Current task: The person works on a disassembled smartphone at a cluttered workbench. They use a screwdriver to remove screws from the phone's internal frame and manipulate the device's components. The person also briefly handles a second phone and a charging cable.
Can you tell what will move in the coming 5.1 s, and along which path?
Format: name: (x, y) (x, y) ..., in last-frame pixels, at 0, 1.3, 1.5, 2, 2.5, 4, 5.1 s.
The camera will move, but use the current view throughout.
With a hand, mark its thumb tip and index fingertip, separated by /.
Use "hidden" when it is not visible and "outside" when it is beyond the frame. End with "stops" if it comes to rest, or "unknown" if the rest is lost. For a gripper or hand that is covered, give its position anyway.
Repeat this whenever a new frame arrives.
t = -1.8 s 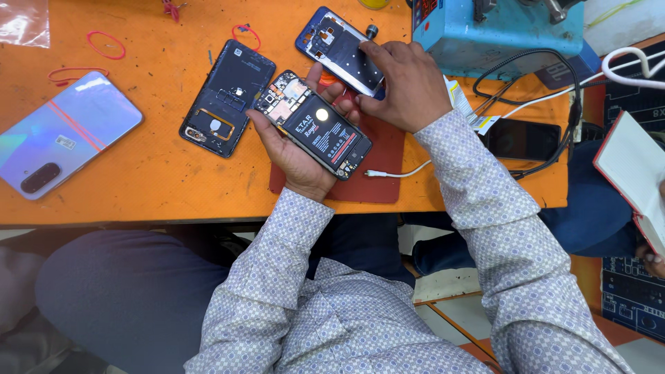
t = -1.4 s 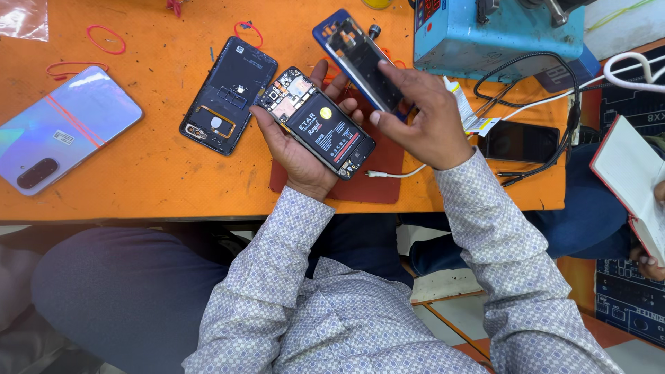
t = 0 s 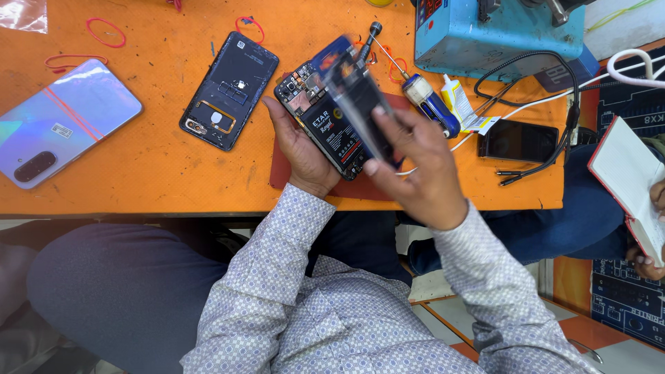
opened smartphone with printed screen film: (320, 123) (325, 129) (336, 136) (380, 163) (380, 155) (374, 150) (341, 145)
blue phone mid-frame: (359, 104) (326, 128) (338, 134) (381, 162) (382, 153) (375, 149) (340, 138)
left hand: (262, 98)/(331, 69) (308, 98)/(339, 81) (315, 96)/(341, 97) (398, 176)/(402, 139) (378, 158)/(386, 139) (372, 149)/(379, 133) (342, 143)/(344, 129)
right hand: (371, 168)/(381, 114) (375, 164)/(360, 140) (389, 162)/(375, 139) (408, 165)/(401, 150) (386, 160)/(395, 130) (388, 148)/(393, 127) (366, 150)/(355, 128)

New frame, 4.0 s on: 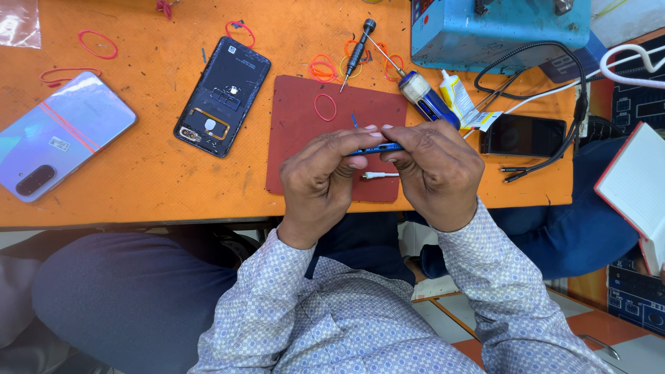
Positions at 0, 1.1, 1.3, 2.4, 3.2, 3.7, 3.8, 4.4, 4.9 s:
opened smartphone with printed screen film: (370, 151) (340, 146) (341, 146) (358, 148) (350, 171) (360, 154) (359, 152) (358, 141) (337, 137)
blue phone mid-frame: (370, 150) (338, 139) (341, 139) (358, 140) (350, 169) (360, 152) (359, 150) (358, 129) (347, 129)
left hand: (368, 150)/(374, 133) (340, 143)/(342, 129) (340, 140)/(339, 131) (337, 142)/(335, 133) (354, 174)/(362, 151) (354, 162)/(355, 142) (354, 161)/(354, 141) (356, 153)/(362, 136) (328, 146)/(344, 134)
right hand: (385, 148)/(389, 126) (366, 150)/(353, 128) (360, 147)/(350, 124) (388, 151)/(396, 129) (356, 184)/(365, 148) (369, 164)/(381, 129) (369, 160)/(383, 129) (368, 144)/(384, 125) (358, 162)/(375, 130)

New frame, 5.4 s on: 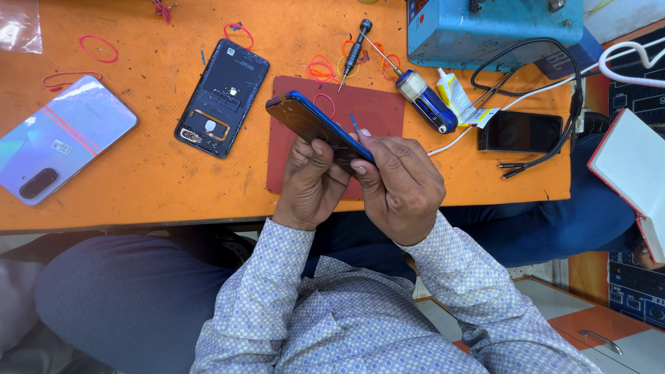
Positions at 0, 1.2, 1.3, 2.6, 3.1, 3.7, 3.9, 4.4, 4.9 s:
opened smartphone with printed screen film: (326, 133) (338, 133) (340, 133) (345, 131) (351, 179) (294, 184) (292, 182) (288, 176) (262, 168)
blue phone mid-frame: (335, 127) (354, 114) (355, 114) (342, 129) (348, 173) (294, 182) (292, 179) (287, 174) (262, 166)
pink-red rubber band: hidden hidden hidden hidden hidden hidden hidden (331, 59) (323, 151)
small black precision screwdriver: (354, 52) (354, 52) (354, 52) (354, 52) (354, 52) (354, 52) (354, 52) (360, 20) (340, 48)
left hand: (319, 144)/(336, 132) (332, 139)/(342, 128) (335, 139)/(344, 126) (345, 129)/(351, 122) (258, 139)/(346, 158) (298, 188)/(331, 168) (295, 188)/(332, 164) (287, 184)/(324, 161) (261, 173)/(310, 140)
right hand: (350, 159)/(363, 130) (362, 156)/(376, 124) (363, 154)/(378, 122) (364, 144)/(376, 117) (389, 185)/(381, 164) (311, 54)/(314, 44) (319, 51)/(323, 46) (332, 47)/(333, 41) (332, 147)/(321, 155)

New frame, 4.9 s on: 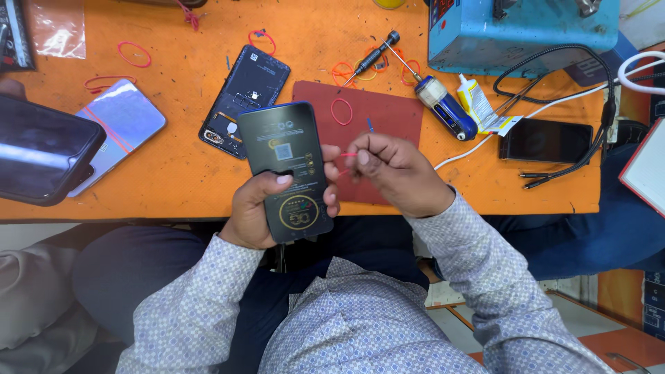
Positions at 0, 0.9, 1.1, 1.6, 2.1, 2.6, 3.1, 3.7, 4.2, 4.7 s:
opened smartphone with printed screen film: (286, 172) (287, 191) (321, 184) (313, 212) (304, 172) (314, 193) stops
blue phone mid-frame: (286, 170) (287, 188) (319, 188) (311, 204) (304, 170) (314, 191) stops
pink-red rubber band: (346, 158) (330, 175) (321, 187) (343, 201) (315, 200) (317, 221) stops
left hand: (285, 178)/(334, 147) (293, 216)/(325, 165) (313, 212)/(315, 170) (275, 184)/(326, 197) (237, 154)/(320, 125) (253, 167)/(335, 160) (255, 163)/(341, 155) (261, 163)/(341, 160) (256, 164)/(344, 169) (253, 163)/(343, 159)
right hand: (355, 155)/(344, 162) (458, 144)/(445, 149) (337, 205)/(338, 185) (357, 200)/(352, 180) (346, 200)/(352, 179) (353, 200)/(346, 185) (361, 205)/(355, 196) (343, 207)/(324, 191) (370, 195)/(360, 177) (366, 206)/(357, 195)

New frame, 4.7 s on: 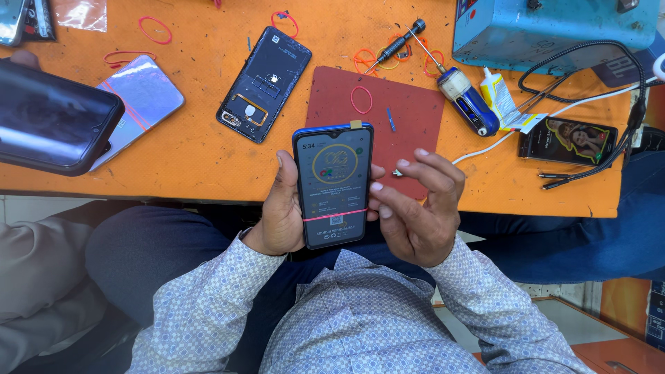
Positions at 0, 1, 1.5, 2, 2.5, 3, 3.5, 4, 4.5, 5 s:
opened smartphone with printed screen film: (334, 186) (333, 186) (330, 183) (334, 183) (333, 183) (335, 184) (336, 185) (313, 167) (332, 111) (337, 110)
blue phone mid-frame: (334, 184) (333, 184) (330, 181) (334, 181) (333, 181) (335, 182) (336, 183) (313, 167) (332, 111) (337, 110)
white charging cable: (464, 157) (464, 157) (464, 157) (464, 157) (464, 157) (464, 157) (464, 157) (471, 154) (481, 160) (491, 154)
pink-red rubber band: (335, 215) (329, 215) (331, 213) (336, 211) (331, 212) (335, 214) (333, 214) (323, 196) (342, 125) (345, 120)
left hand: (273, 151)/(363, 151) (272, 150)/(363, 152) (271, 150)/(360, 151) (277, 149)/(350, 146) (272, 149)/(362, 150) (276, 150)/(355, 146) (279, 150)/(362, 155) (247, 141)/(340, 137) (267, 88)/(351, 71) (273, 90)/(353, 64)
right hand: (384, 200)/(375, 188) (366, 222)/(352, 208) (371, 218)/(359, 200) (343, 221)/(323, 206) (366, 215)/(352, 201) (377, 201)/(371, 175) (367, 210)/(359, 191) (412, 181)/(413, 165) (402, 181)/(404, 166) (388, 166)/(401, 155)

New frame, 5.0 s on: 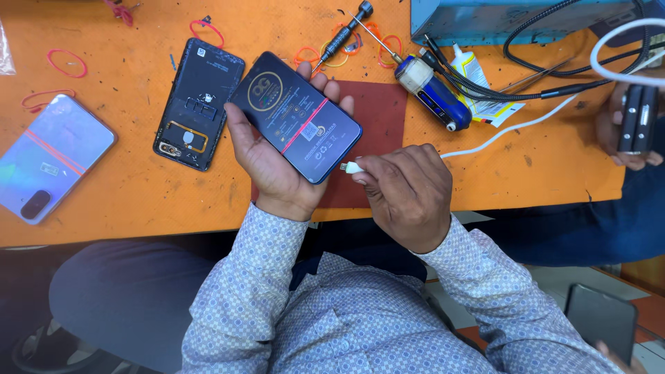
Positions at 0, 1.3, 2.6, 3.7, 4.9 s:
opened smartphone with printed screen film: (295, 117) (310, 118) (346, 132) (349, 164) (354, 146)
blue phone mid-frame: (295, 117) (310, 118) (346, 132) (349, 164) (354, 146)
white charging cable: (449, 155) (482, 154) (499, 168) (494, 165) (476, 157)
pink-red rubber band: (304, 127) (337, 139) (372, 157) (372, 171) (380, 142)
left hand: (223, 106)/(303, 67) (256, 124)/(327, 76) (326, 126)/(355, 93) (297, 120)/(345, 135) (271, 130)/(270, 107)
right hand: (353, 172)/(364, 160) (382, 157)/(395, 138) (386, 142)/(377, 135) (414, 180)/(422, 160) (388, 162)/(378, 149)

